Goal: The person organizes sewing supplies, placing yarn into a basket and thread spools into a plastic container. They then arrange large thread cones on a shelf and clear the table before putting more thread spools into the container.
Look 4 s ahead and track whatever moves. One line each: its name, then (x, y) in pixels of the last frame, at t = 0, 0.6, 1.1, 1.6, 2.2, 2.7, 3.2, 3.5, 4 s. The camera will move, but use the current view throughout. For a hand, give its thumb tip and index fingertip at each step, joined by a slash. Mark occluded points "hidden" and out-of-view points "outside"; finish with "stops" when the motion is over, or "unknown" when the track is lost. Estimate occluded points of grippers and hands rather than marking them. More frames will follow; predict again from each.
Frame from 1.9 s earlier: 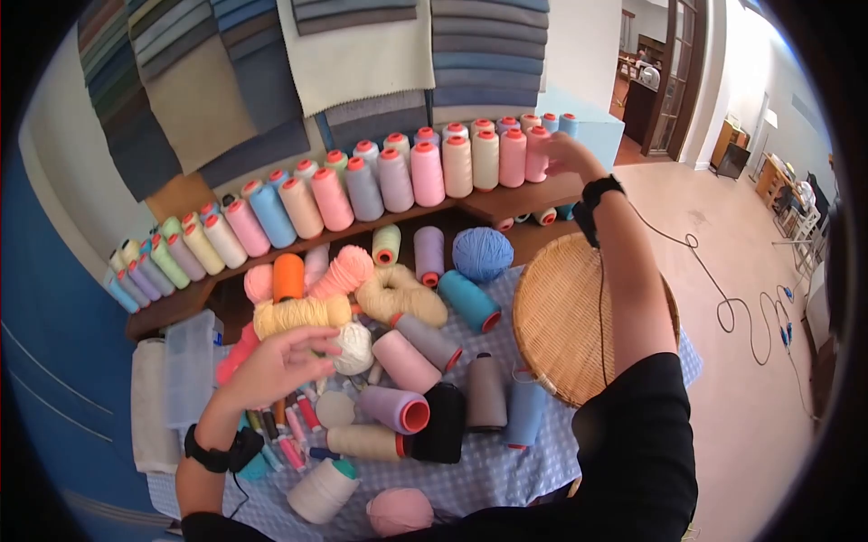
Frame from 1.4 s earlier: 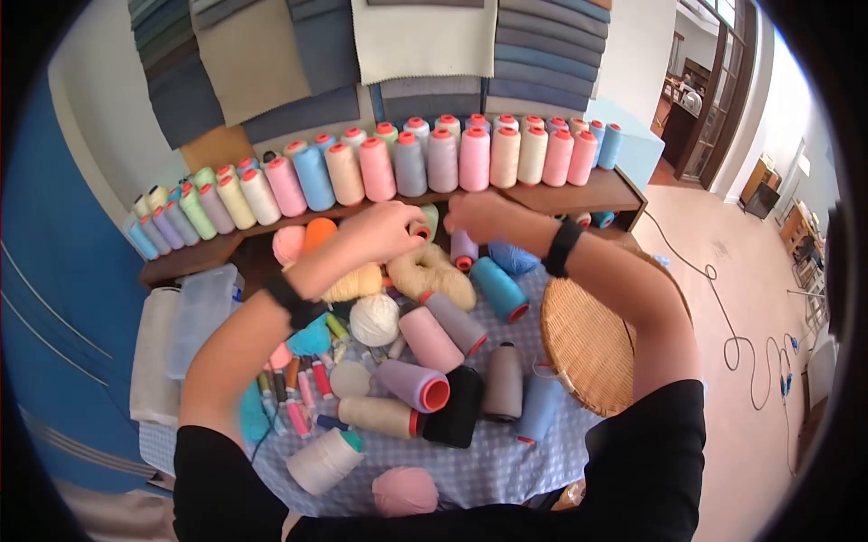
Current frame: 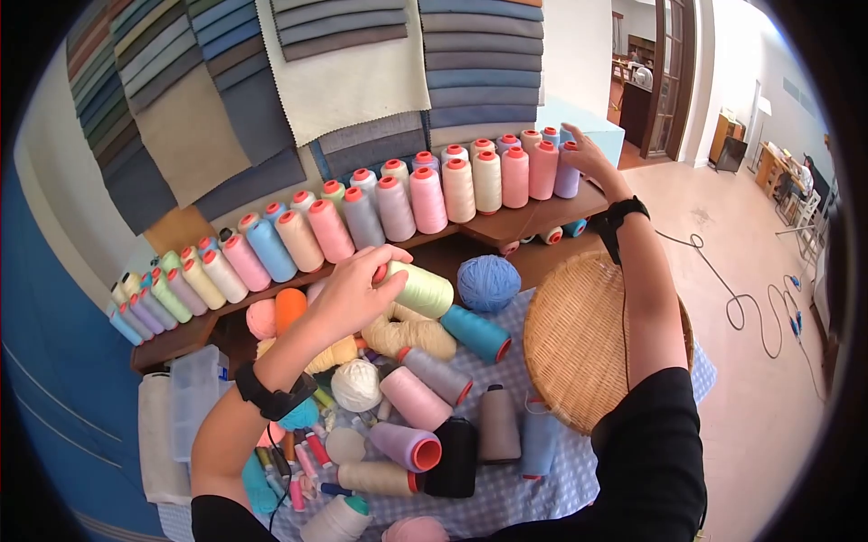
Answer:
light green thread cone: (419, 289) (428, 300) (427, 307) (430, 296) (585, 147) (583, 165) (569, 175) stops
left hand: (401, 275)/(404, 259) (411, 287)/(415, 269) (411, 294)/(415, 275) (419, 285)/(417, 265) (416, 267)/(411, 224) (346, 307)/(344, 260) (233, 376)/(234, 337) (224, 401)/(216, 373) (319, 494)/(301, 470)
right hand: (563, 147)/(569, 120) (569, 152)/(582, 140) (564, 155)/(579, 148) (552, 133)/(578, 152) (566, 155)/(588, 159) (580, 171)/(586, 173) (592, 178)/(592, 178) (598, 175)/(592, 174) (288, 268)/(299, 239)

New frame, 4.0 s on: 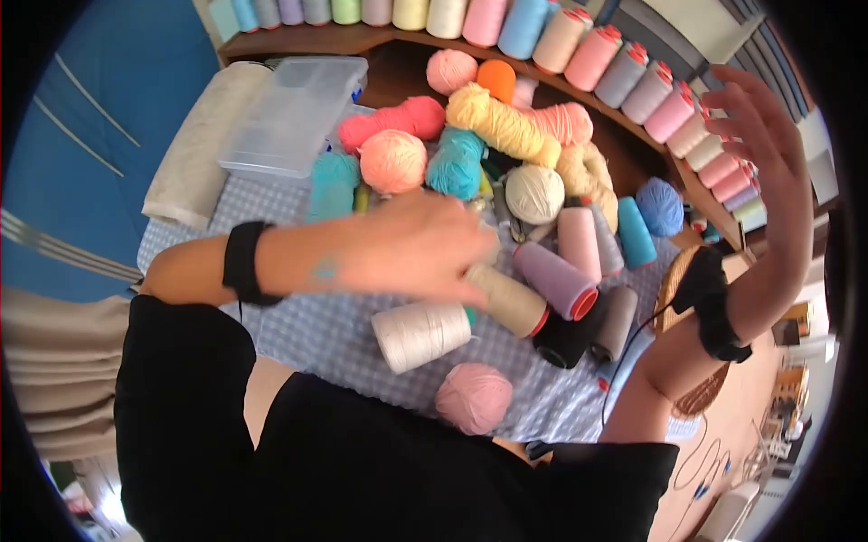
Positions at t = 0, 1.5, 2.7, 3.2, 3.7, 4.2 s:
wide lavender thread cone: (556, 279) (236, 21) (225, 22) stops
cream thread cone: (509, 301) (472, 285) (389, 147) (251, 19) (241, 10) (246, 14)
light pink yarn ball: (475, 397) (475, 397) (475, 397) (463, 403) (468, 399) (504, 295)
left hand: (465, 287)/(457, 245) (251, 15)/(228, 19) (399, 190)/(425, 122) (267, 20)/(238, 17) (277, 26)/(255, 33) (403, 347)/(420, 283)
right hand: (731, 99)/(712, 79) (482, 317)/(485, 260) (419, 193)/(465, 119) (434, 411)/(422, 361) (447, 413)/(447, 357) (511, 308)/(525, 261)

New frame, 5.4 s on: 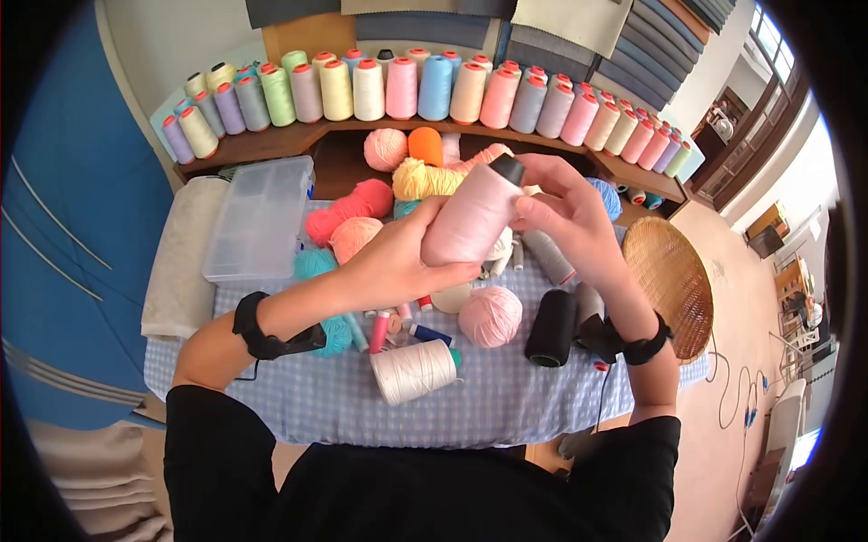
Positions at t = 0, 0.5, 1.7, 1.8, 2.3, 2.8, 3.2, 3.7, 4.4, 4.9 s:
pale pink thread cone with black tip: (471, 215) (461, 213) (446, 220) (446, 221) (437, 307) (311, 130) (228, 126) (218, 124) stops
grey thread cone with red tip: (548, 256) (548, 256) (548, 256) (548, 256) (548, 256) (548, 256) (542, 245) (550, 244) (373, 155) (242, 122)
left hand: (471, 273)/(463, 200) (466, 270)/(458, 211) (425, 269)/(447, 221) (420, 269)/(447, 222) (412, 334)/(440, 285) (317, 158)/(311, 128) (241, 141)/(219, 136) (236, 139)/(218, 149) (366, 142)/(352, 122) (253, 113)/(234, 100)
right hand: (513, 208)/(514, 165) (512, 216)/(512, 197) (485, 257)/(487, 247) (487, 260)/(486, 250) (499, 269)/(492, 262) (534, 275)/(539, 265) (547, 273)/(568, 248) (561, 271)/(570, 238) (527, 204)/(527, 186) (574, 246)/(581, 221)

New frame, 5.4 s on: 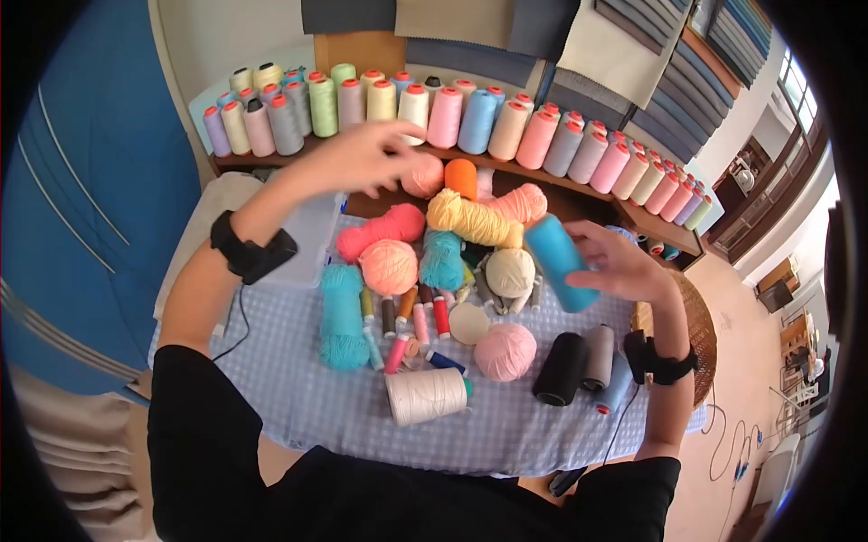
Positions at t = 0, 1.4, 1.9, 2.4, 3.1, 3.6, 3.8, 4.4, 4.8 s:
teal thread cone: (560, 263) (318, 135) (316, 124) stops
grey thread cone with black tip: (598, 356) (593, 347) (559, 323) (368, 123) (345, 125) stops
light blue thread cone: (614, 385) (614, 385) (614, 385) (614, 385) (614, 385) (624, 366) (623, 367) (635, 353) (652, 351)
left hand: (415, 160)/(413, 131) (339, 114)/(326, 84) (532, 314)/(549, 256) (387, 125)/(363, 92) (356, 127)/(347, 81) (400, 201)/(399, 145) (393, 234)/(402, 182) (313, 262)/(348, 209) (314, 279)/(352, 237)
right hand: (569, 280)/(565, 234) (591, 359)/(607, 319) (560, 358)/(595, 279) (570, 374)/(586, 336) (594, 403)/(619, 367) (593, 398)/(612, 365) (599, 392)/(612, 361) (623, 372)/(639, 343) (646, 359)/(667, 322)

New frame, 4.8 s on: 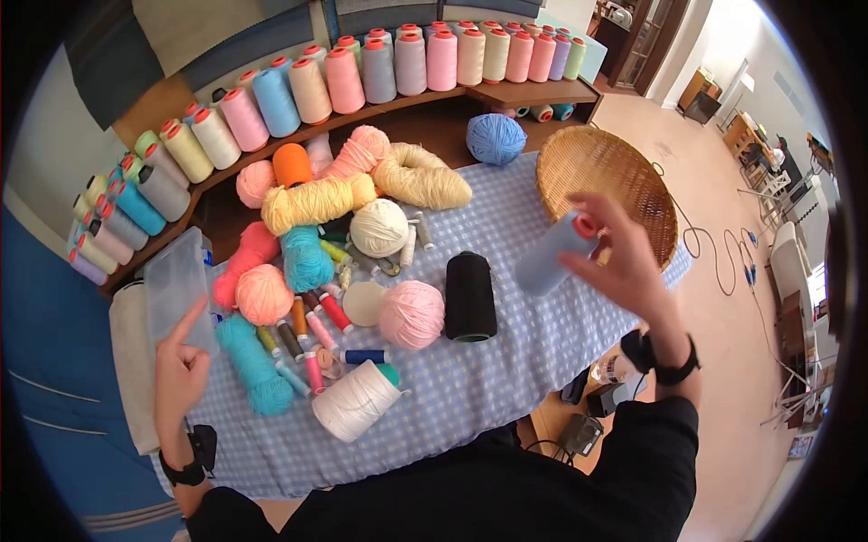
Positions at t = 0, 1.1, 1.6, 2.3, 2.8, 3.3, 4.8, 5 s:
white thread cone with green tip: (357, 400) (357, 400) (357, 400) (357, 400) (357, 400) (357, 400) (428, 321) (476, 168)
light blue thread cone: (556, 253) (591, 69) stops
black thread cone: (471, 295) (471, 295) (471, 295) (468, 302) (578, 69) stops
left hand: (197, 357)/(202, 300) (234, 359)/(225, 328) (246, 359)/(238, 323) (268, 365)/(262, 317) (258, 358)/(251, 310) (284, 367)/(267, 314) (443, 362)/(409, 293) (320, 200)/(309, 174)
right hand: (570, 252)/(575, 195) (589, 62)/(591, 44) (586, 67)/(593, 51) (504, 286)/(456, 277) (572, 66)/(573, 43) (570, 54)/(572, 34) (474, 334)/(419, 282) (495, 160)/(477, 118)

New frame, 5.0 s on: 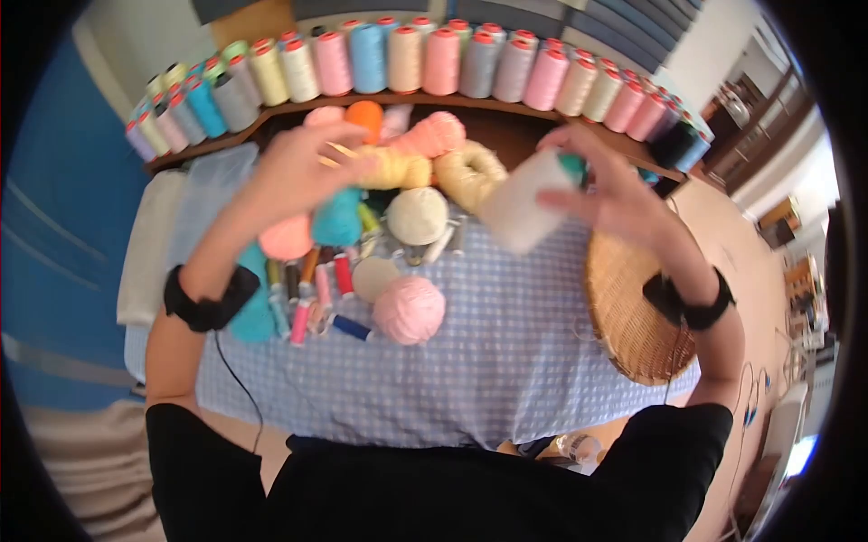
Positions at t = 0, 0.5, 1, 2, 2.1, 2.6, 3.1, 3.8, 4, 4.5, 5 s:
white thread cone with green tip: (530, 199) (658, 138) stops
orange thread cone: (364, 119) (365, 120) (449, 93) (630, 129) (625, 132) (621, 130) stops
yellow yarn skein: (387, 168) (387, 168) (387, 168) (292, 165) (285, 160) (229, 134) (182, 155) (170, 169) (146, 177) (141, 178) (131, 183)
left hand: (365, 168)/(367, 140) (372, 138)/(343, 126) (427, 86)/(418, 74) (303, 174)/(288, 139) (300, 176)/(280, 142) (215, 109)/(231, 112) (157, 131)/(188, 116) (149, 139)/(190, 125) (127, 150)/(168, 133) (120, 156)/(161, 143) (107, 165)/(148, 145)
right hand: (551, 199)/(550, 149) (655, 128)/(666, 107) (556, 127)/(562, 78) (627, 126)/(645, 89) (623, 124)/(637, 87) (498, 66)/(521, 55) (486, 183)/(508, 154) (493, 210)/(504, 177) stops

